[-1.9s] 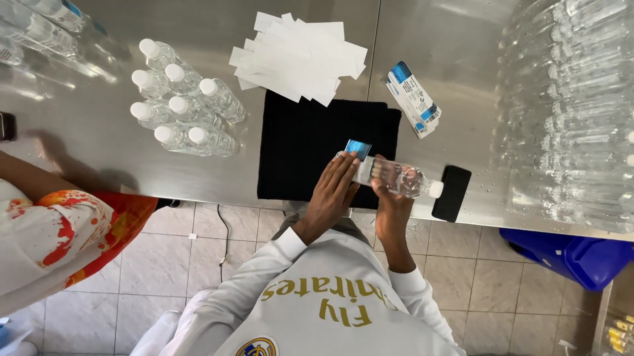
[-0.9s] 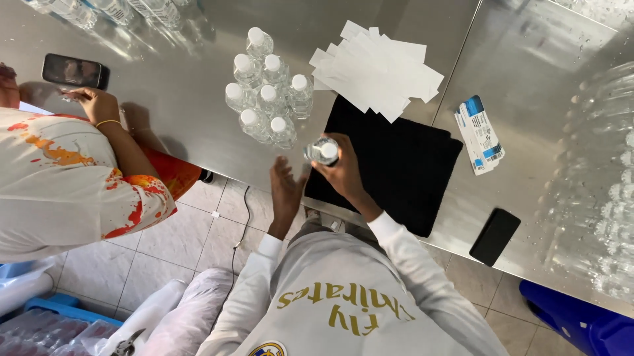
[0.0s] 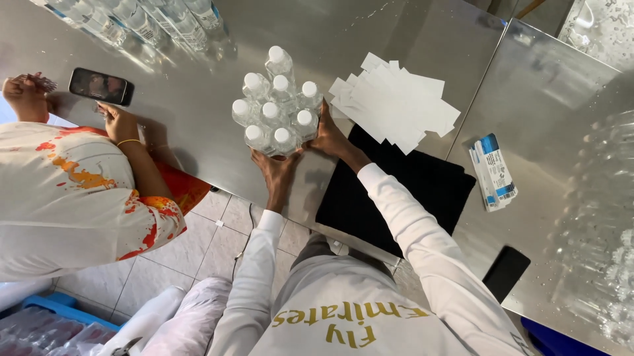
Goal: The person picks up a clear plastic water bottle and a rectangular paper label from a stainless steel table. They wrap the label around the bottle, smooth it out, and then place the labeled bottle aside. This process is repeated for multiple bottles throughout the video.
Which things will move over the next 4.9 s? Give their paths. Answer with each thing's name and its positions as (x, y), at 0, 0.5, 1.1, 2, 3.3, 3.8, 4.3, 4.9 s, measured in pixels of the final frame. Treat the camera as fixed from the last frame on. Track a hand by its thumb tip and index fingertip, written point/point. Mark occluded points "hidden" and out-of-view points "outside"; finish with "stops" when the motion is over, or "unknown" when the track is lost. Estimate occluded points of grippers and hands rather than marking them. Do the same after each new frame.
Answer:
clear plastic water bottle: (303, 127) (280, 111) hidden hidden (288, 118) stops
bunch of labeled water bottles: (275, 107) (250, 93) (256, 97) stops
clear plastic water bottle: hidden hidden hidden hidden (422, 208) (359, 168) (405, 206) (410, 204)
blue and white label: hidden hidden (486, 171) (492, 209) (345, 195) (324, 183) (373, 202) (409, 214)
left hand: (302, 150)/(248, 140) (274, 141)/(231, 137) (423, 208)/(420, 180) (508, 216)/(485, 199) (353, 199)/(345, 188) (327, 183)/(323, 175) (369, 206)/(373, 205) (404, 208)/(402, 207)
right hand: (304, 147)/(320, 92) (279, 140)/(300, 90) (481, 203)/(490, 193) outside (451, 203)/(452, 204) (350, 163)/(382, 152) (411, 199)/(428, 189) (406, 217)/(417, 202)

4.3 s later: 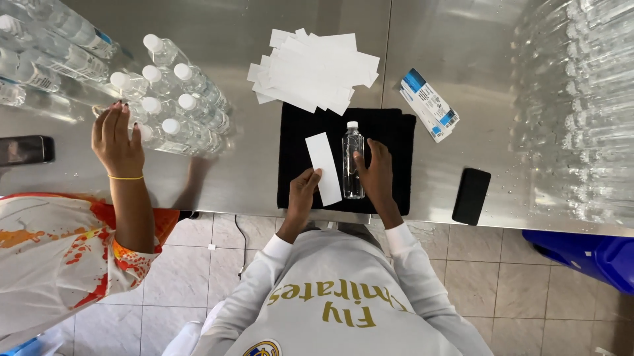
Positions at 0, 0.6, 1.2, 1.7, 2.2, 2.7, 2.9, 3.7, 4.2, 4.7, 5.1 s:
blue and white label: (323, 169) (350, 166) (370, 179) (334, 165) (362, 169) (380, 174) (410, 137) (363, 155) (355, 184) stops
white backing paper strip: hidden hidden (351, 168) (355, 166) (358, 164) (362, 162) (325, 108) hidden hidden hidden hidden
left hand: (319, 173)/(325, 171) (343, 162)/(344, 162) (342, 165)/(347, 167) (326, 143)/(332, 141) (345, 166)/(347, 154) (356, 151)/(362, 154) (293, 90)/(304, 94) (349, 181)/(352, 166) (342, 187)/(342, 192) (346, 180)/(342, 187) (344, 185)/(340, 187)
right hand: (355, 153)/(369, 139) (348, 170)/(354, 152) (376, 168)/(376, 171) (384, 182)/(384, 175) (381, 162)/(377, 163) (391, 166)/(387, 162) (445, 158)/(446, 153) (338, 198)/(336, 189) (370, 188)/(371, 194) (366, 181)/(368, 183) (365, 182)/(368, 184)

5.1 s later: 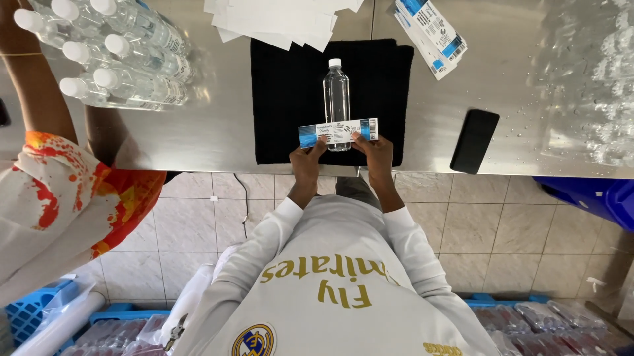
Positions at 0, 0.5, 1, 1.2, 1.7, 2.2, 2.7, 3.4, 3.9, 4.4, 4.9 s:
clear plastic water bottle: (337, 105) (337, 105) (337, 102) (332, 108) (324, 123) (337, 119) (389, 127) (293, 147) (177, 88) (167, 81) (167, 81)
blue and white label: (339, 133) (338, 132) (337, 129) (343, 135) (343, 148) (349, 154) (357, 109) hidden hidden hidden hidden
left hand: (328, 137)/(324, 139) (329, 136)/(327, 141) (324, 137)/(322, 135) (306, 120)/(294, 113) (336, 100)/(316, 98) (365, 121)/(335, 92) (360, 143)/(358, 120) (307, 150)/(289, 125) (218, 139)/(188, 133) (328, 78)/(353, 67) (450, 136)/(453, 135)
right hand: (351, 133)/(355, 134) (346, 133)/(352, 134) (341, 137)/(364, 127) (346, 145)/(366, 127) (332, 153)/(354, 121) (342, 160)/(367, 118) (378, 123)/(404, 103) (285, 165)/(289, 128) (183, 102)/(175, 68) (334, 130)/(334, 80) (619, 72)/outside

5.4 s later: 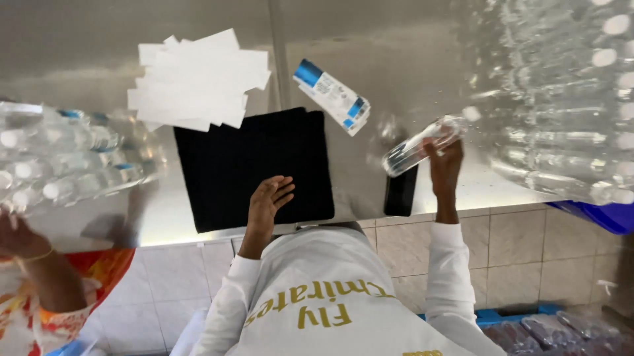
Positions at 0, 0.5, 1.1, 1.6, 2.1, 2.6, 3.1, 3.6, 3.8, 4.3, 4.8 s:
clear plastic water bottle: (426, 144) (250, 183) (230, 180) (261, 181) stops
blue and white label: hidden (325, 94) (330, 91) (331, 94) (315, 121) (283, 188) (276, 206) (280, 212) (267, 212) (247, 221) (249, 219)
white backing paper strip: hidden hidden hidden hidden hidden hidden hidden (271, 198) (233, 185) (251, 219) (235, 162)
left hand: (274, 183)/(283, 177) (222, 206)/(228, 200) (243, 183)/(217, 173) (269, 180)/(238, 159) (262, 176)/(261, 158) (266, 175)/(268, 172) (271, 195)/(278, 190) (259, 199)/(266, 193) (208, 180)/(213, 176) (255, 205)/(255, 190) (250, 209)/(264, 196)
right hand: (421, 138)/(440, 129) (281, 171)/(289, 168) (347, 116)/(353, 98) (356, 120)/(354, 113) (334, 142)/(336, 136) (304, 196)/(312, 181) (274, 207)/(280, 192) (295, 195)/(298, 187) (298, 218)/(301, 214) (262, 205)/(266, 197) (265, 213)/(262, 205)

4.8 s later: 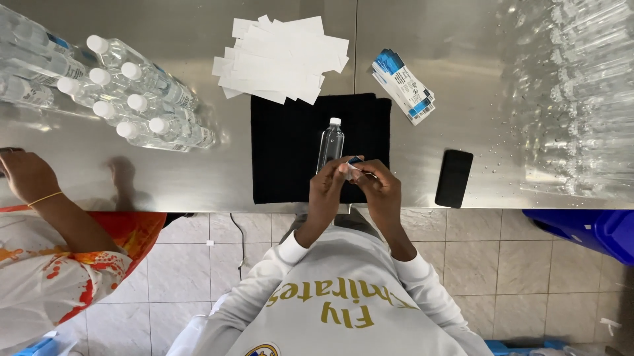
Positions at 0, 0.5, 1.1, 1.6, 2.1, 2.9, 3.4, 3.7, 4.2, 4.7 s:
blue and white label: (352, 169) (390, 134) (329, 147) (337, 150) (323, 169) (325, 181) (326, 180) (326, 181) (323, 180) (330, 176)
white backing paper strip: (309, 134) (291, 101) hidden hidden hidden hidden hidden hidden hidden hidden
left hand: (346, 164)/(356, 155) (255, 93)/(262, 94) (307, 137)/(330, 135) (306, 149)/(336, 149) (312, 177)/(328, 172) (321, 177)/(307, 201) (317, 181)/(307, 198) (318, 181)/(306, 197) (318, 181)/(312, 197) (302, 173)/(297, 169)
right hand: (357, 172)/(354, 164) (427, 152)/(427, 147) (339, 182)/(326, 174) (340, 180)/(333, 167) (340, 193)/(332, 192) (345, 182)/(347, 183) (345, 182)/(347, 184) (345, 183)/(347, 184) (336, 181)/(341, 182) (332, 184)/(358, 175)

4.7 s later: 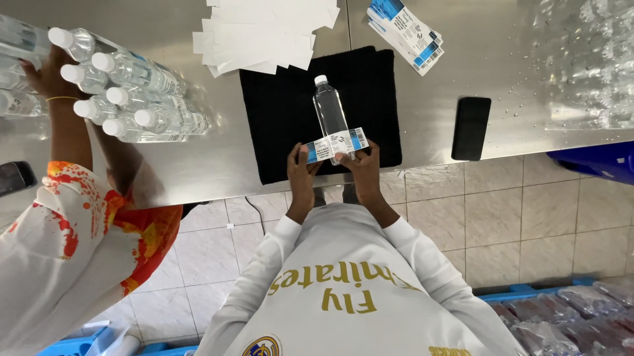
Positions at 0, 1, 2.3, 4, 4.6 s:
bunch of labeled water bottles: (134, 94) (134, 94) (134, 94) (170, 105) (136, 95)
clear plastic water bottle: (331, 119) (331, 127) (356, 175) hidden hidden
blue and white label: (335, 145) (353, 156) (336, 153) hidden hidden
left hand: (304, 147)/(299, 143) (348, 114)/(323, 102) (349, 156)/(339, 136) (189, 109)/(155, 150) (299, 119)/(253, 124)
right hand: (337, 154)/(365, 140) (342, 154)/(352, 123) (346, 183)/(354, 165) (456, 86)/(466, 69) outside/(627, 10)

